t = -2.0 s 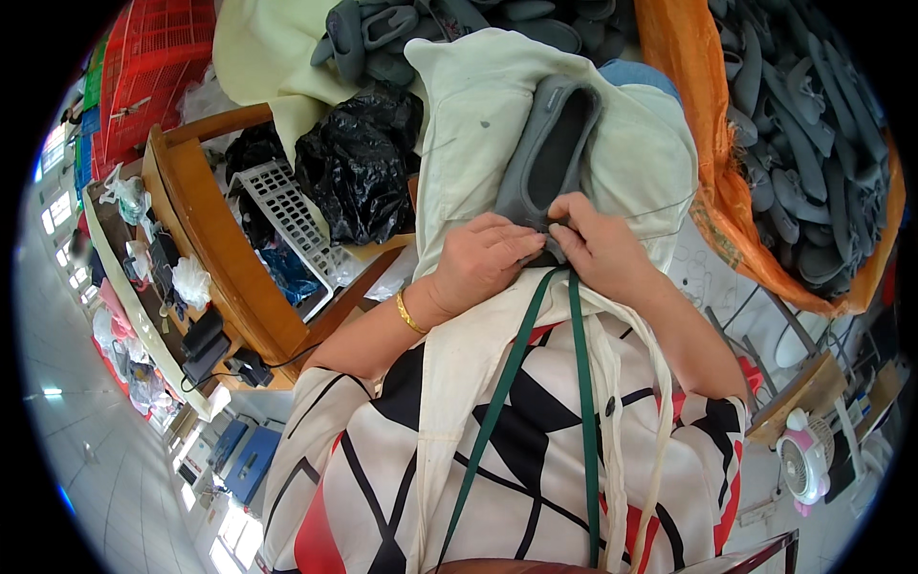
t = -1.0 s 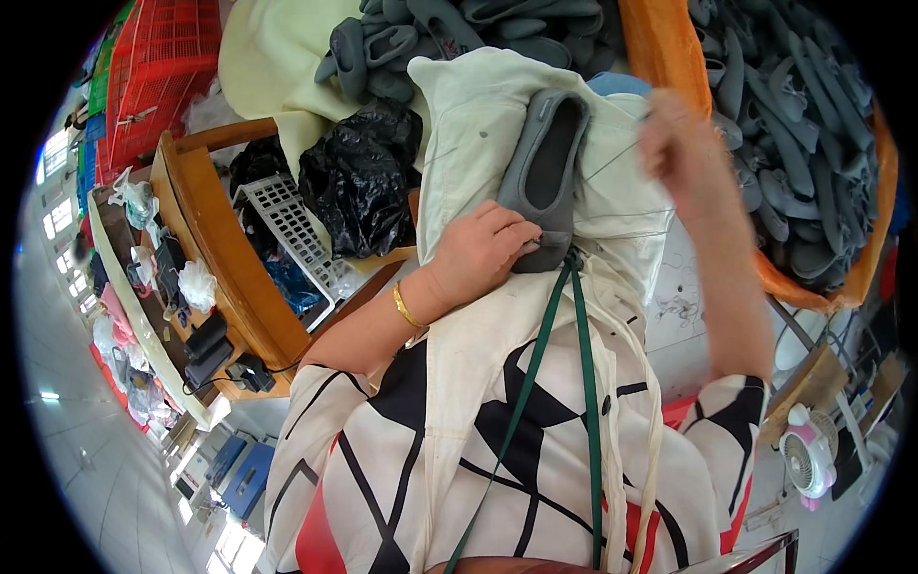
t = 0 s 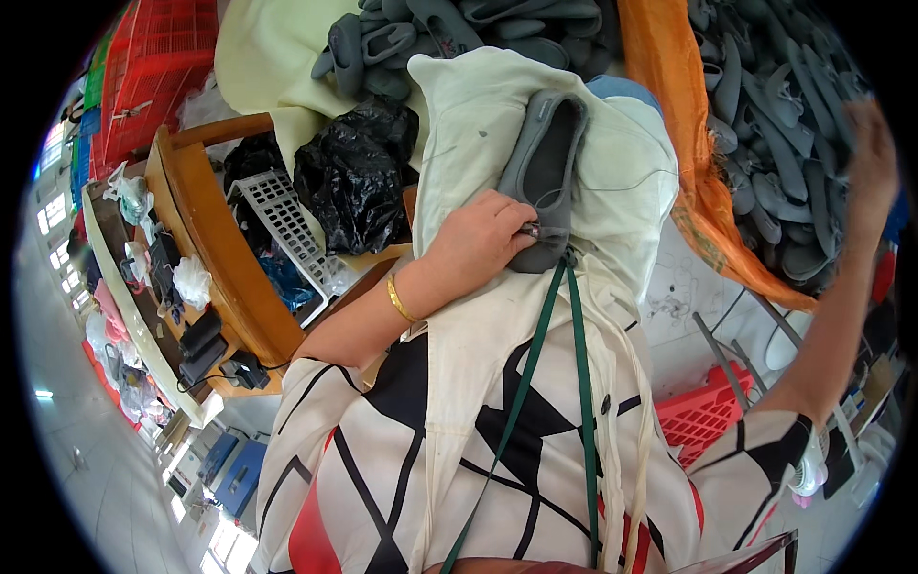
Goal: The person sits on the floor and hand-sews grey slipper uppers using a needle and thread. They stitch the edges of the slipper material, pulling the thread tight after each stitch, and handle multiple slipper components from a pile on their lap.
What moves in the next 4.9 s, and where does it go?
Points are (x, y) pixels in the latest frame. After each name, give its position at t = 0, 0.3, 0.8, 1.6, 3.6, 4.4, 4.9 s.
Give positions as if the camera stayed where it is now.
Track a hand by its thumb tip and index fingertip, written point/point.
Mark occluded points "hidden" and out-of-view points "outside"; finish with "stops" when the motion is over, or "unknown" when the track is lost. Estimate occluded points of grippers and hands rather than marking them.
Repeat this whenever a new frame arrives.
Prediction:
sewing needle with thread: hidden (561, 191) (540, 235) (530, 229) hidden (549, 157) (554, 140)
left hand: (528, 240)/(530, 224) (525, 239)/(522, 223) (521, 238)/(519, 226) (517, 239)/(518, 230) (524, 240)/(524, 227) (523, 236)/(525, 224) (517, 249)/(490, 223)

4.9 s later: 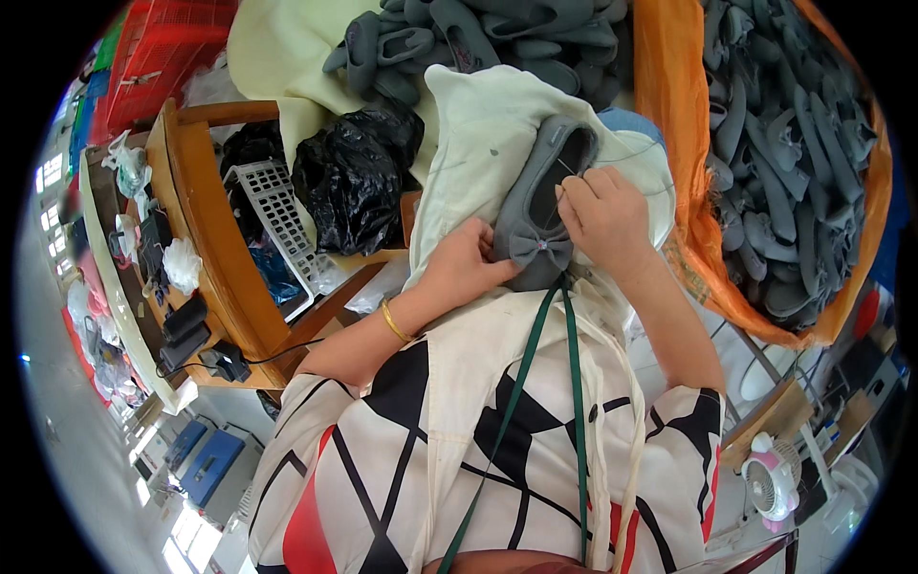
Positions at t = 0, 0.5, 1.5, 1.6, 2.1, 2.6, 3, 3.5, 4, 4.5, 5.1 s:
grey slipper with bow: (542, 201) (455, 152) (511, 178) (506, 175) (515, 181) (522, 171) (522, 177) (512, 181) (516, 181) (506, 182) (503, 180)
sewing needle with thread: (565, 168) hidden hidden hidden hidden hidden hidden hidden (552, 184) (496, 155) (493, 148)
left hand: (514, 267)/(490, 240) (404, 93)/(426, 74) (491, 162)/(486, 147) (490, 159)/(484, 145) (501, 138)/(491, 135) (498, 119)/(490, 126) (486, 128)/(478, 130) (505, 153)/(478, 136) (499, 120)/(471, 128) (479, 132)/(475, 134) (478, 130)/(473, 145)
right hand: (568, 190)/(582, 199) (710, 192)/(713, 190) (520, 156)/(517, 136) (519, 153)/(516, 135) (536, 154)/(556, 157) (592, 70)/(580, 101) (600, 123)/(610, 164) (601, 232)/(601, 228) (572, 168)/(568, 162) (512, 165)/(507, 159) (504, 154)/(506, 150)

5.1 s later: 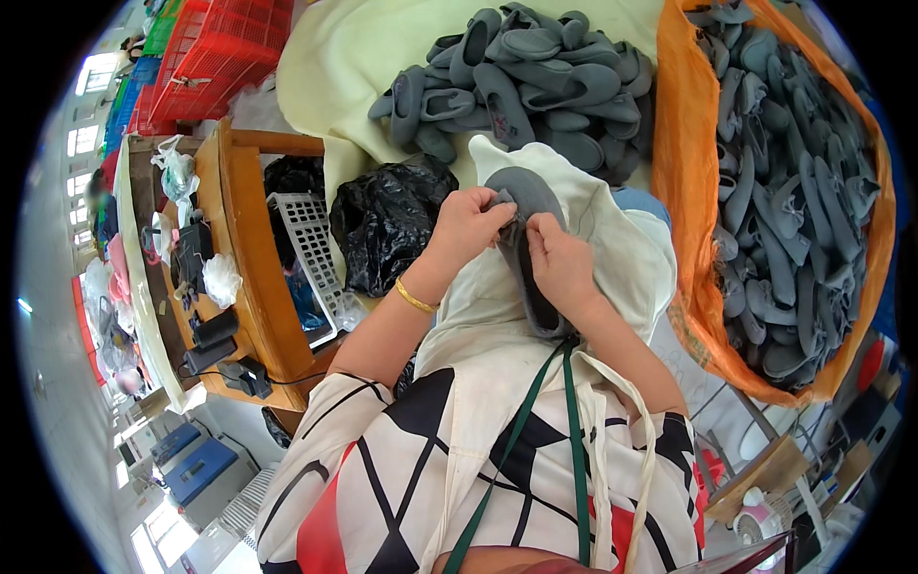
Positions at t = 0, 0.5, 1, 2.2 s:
right hand: (532, 230)/(534, 227) (538, 225)/(537, 218) (541, 224)/(538, 218) (528, 201)/(531, 199)

